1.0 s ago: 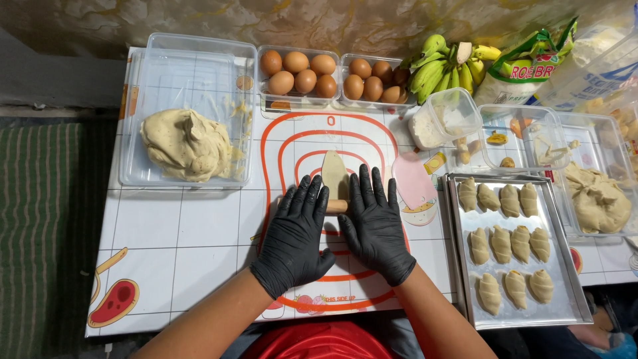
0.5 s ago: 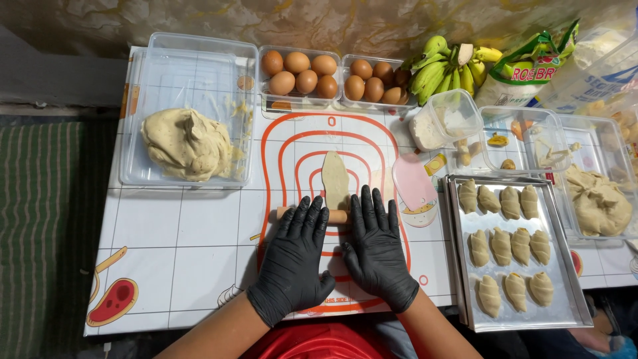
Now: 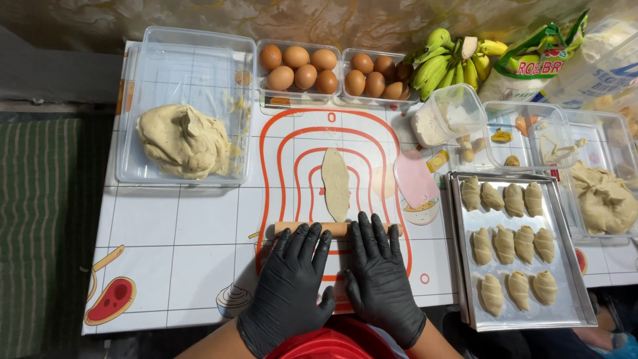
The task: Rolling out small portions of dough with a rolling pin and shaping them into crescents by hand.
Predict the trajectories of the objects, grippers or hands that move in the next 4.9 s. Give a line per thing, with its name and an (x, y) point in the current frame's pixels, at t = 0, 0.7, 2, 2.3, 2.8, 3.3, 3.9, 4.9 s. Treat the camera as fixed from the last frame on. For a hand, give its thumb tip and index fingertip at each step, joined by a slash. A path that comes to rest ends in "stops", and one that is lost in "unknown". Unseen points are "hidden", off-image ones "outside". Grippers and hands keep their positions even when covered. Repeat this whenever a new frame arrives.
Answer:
wooden rolling pin: (337, 229) (336, 194) (331, 198) (333, 207) (336, 223) (335, 246) (335, 200) (330, 172)
left hand: (331, 291)/(328, 232) (306, 206)/(317, 188) (320, 158)/(311, 120) (327, 175)/(313, 136) (333, 205)/(317, 163) (332, 260)/(323, 212) (305, 214)/(316, 200) (330, 176)/(309, 134)
right hand: (345, 272)/(353, 224) (365, 203)/(355, 185) (343, 168)/(349, 138) (344, 189)/(352, 157) (345, 222)/(354, 186) (344, 275)/(358, 231) (357, 208)/(348, 192) (343, 155)/(353, 125)

